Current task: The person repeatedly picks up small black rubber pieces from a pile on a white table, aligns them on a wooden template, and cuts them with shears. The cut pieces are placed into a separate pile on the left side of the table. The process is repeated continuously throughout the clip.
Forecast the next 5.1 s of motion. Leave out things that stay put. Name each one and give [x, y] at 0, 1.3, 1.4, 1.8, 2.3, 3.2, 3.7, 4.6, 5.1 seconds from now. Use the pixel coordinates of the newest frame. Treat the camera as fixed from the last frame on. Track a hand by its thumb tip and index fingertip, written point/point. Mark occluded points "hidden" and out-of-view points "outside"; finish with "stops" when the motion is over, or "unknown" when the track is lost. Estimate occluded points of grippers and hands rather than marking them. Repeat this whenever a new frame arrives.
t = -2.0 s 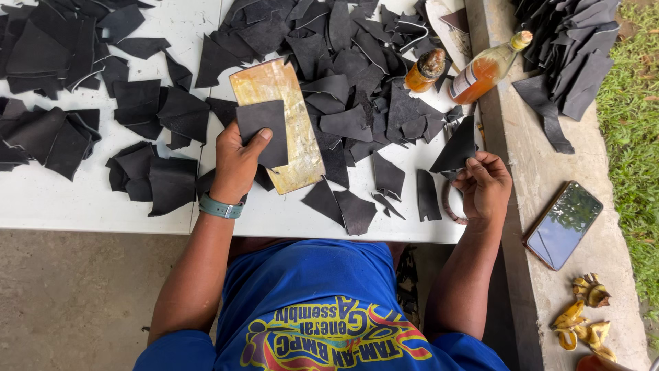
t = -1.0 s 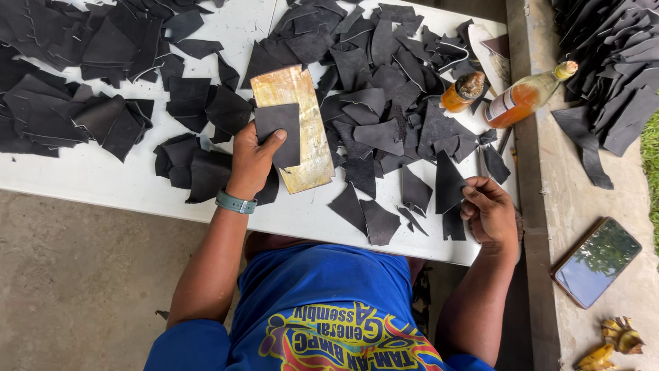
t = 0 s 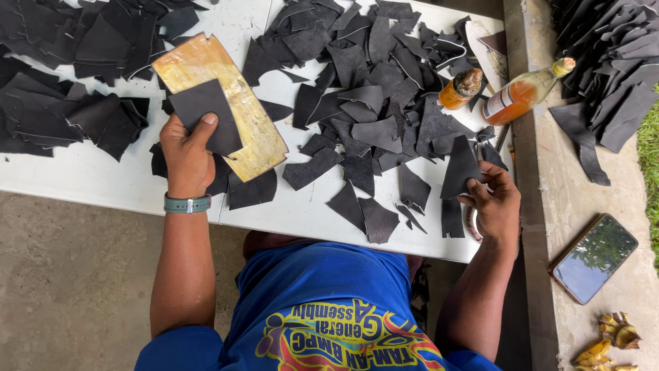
yellowish wooden template: [219, 107] [325, 148] [325, 148] [329, 151] [328, 149] [338, 157] [342, 155] stops
squarish black rubber piece: [206, 117] [309, 151] [310, 152] [314, 153] [314, 153] [323, 160] [327, 157] stops
tapered black rubber piece: [460, 170] [347, 154] [348, 153] [347, 155] [347, 159] [353, 167] stops
left hand: [214, 116]/[210, 103] [312, 148]/[314, 137] [312, 149]/[314, 140] [317, 152]/[319, 144] [318, 150]/[320, 144] [326, 157]/[327, 151] [329, 155]/[331, 146] [334, 155]/[335, 145] [335, 158]/[336, 147]
right hand: [471, 180]/[476, 165] [362, 161]/[362, 150] [361, 161]/[361, 152] [365, 160]/[362, 150] [368, 159]/[364, 154] [374, 158]/[368, 153] [378, 168]/[377, 155] [368, 167]/[367, 155] [369, 169]/[367, 157]

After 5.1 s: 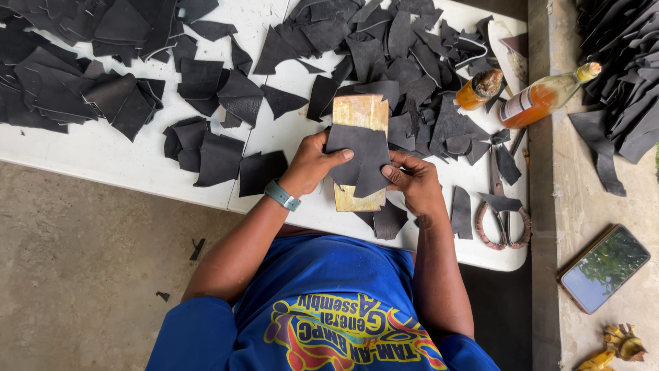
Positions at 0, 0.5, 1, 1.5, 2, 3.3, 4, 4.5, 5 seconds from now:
yellowish wooden template: [360, 154] [359, 154] [357, 156] [358, 158] [358, 160] [360, 159] [361, 163] [358, 152] [357, 169]
squarish black rubber piece: [346, 155] [344, 155] [345, 157] [344, 158] [342, 160] [346, 158] [346, 164] [346, 153] [347, 169]
tapered black rubber piece: [372, 166] [373, 165] [373, 166] [373, 168] [373, 171] [376, 169] [375, 172] [406, 169] [386, 161]
right hand: [384, 168]/[383, 155] [398, 159]/[390, 154] [389, 168]/[391, 164] [389, 168]/[392, 164] [446, 150]/[408, 146] [386, 169]/[390, 163] [381, 170]/[387, 165] [412, 169]/[423, 157] [368, 167]/[380, 160]

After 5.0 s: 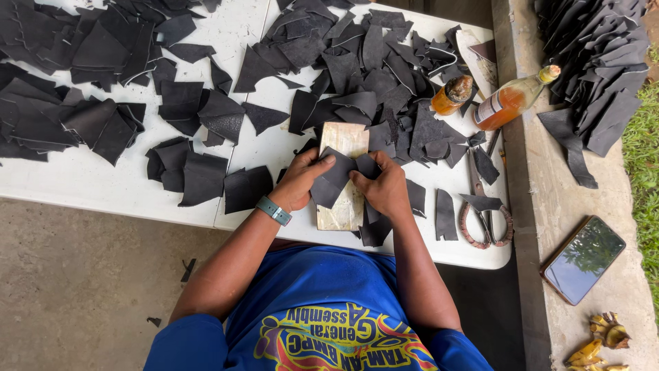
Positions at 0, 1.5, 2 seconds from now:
yellowish wooden template: [342, 176] [353, 168] [359, 173]
squarish black rubber piece: [332, 177] [354, 173] [357, 173]
tapered black rubber piece: [369, 167] [402, 172] [403, 171]
left hand: [331, 157]/[337, 155] [339, 171]/[346, 157] [335, 159]/[349, 157]
right hand: [352, 174]/[363, 166] [380, 174]/[388, 166] [382, 173]/[389, 168]

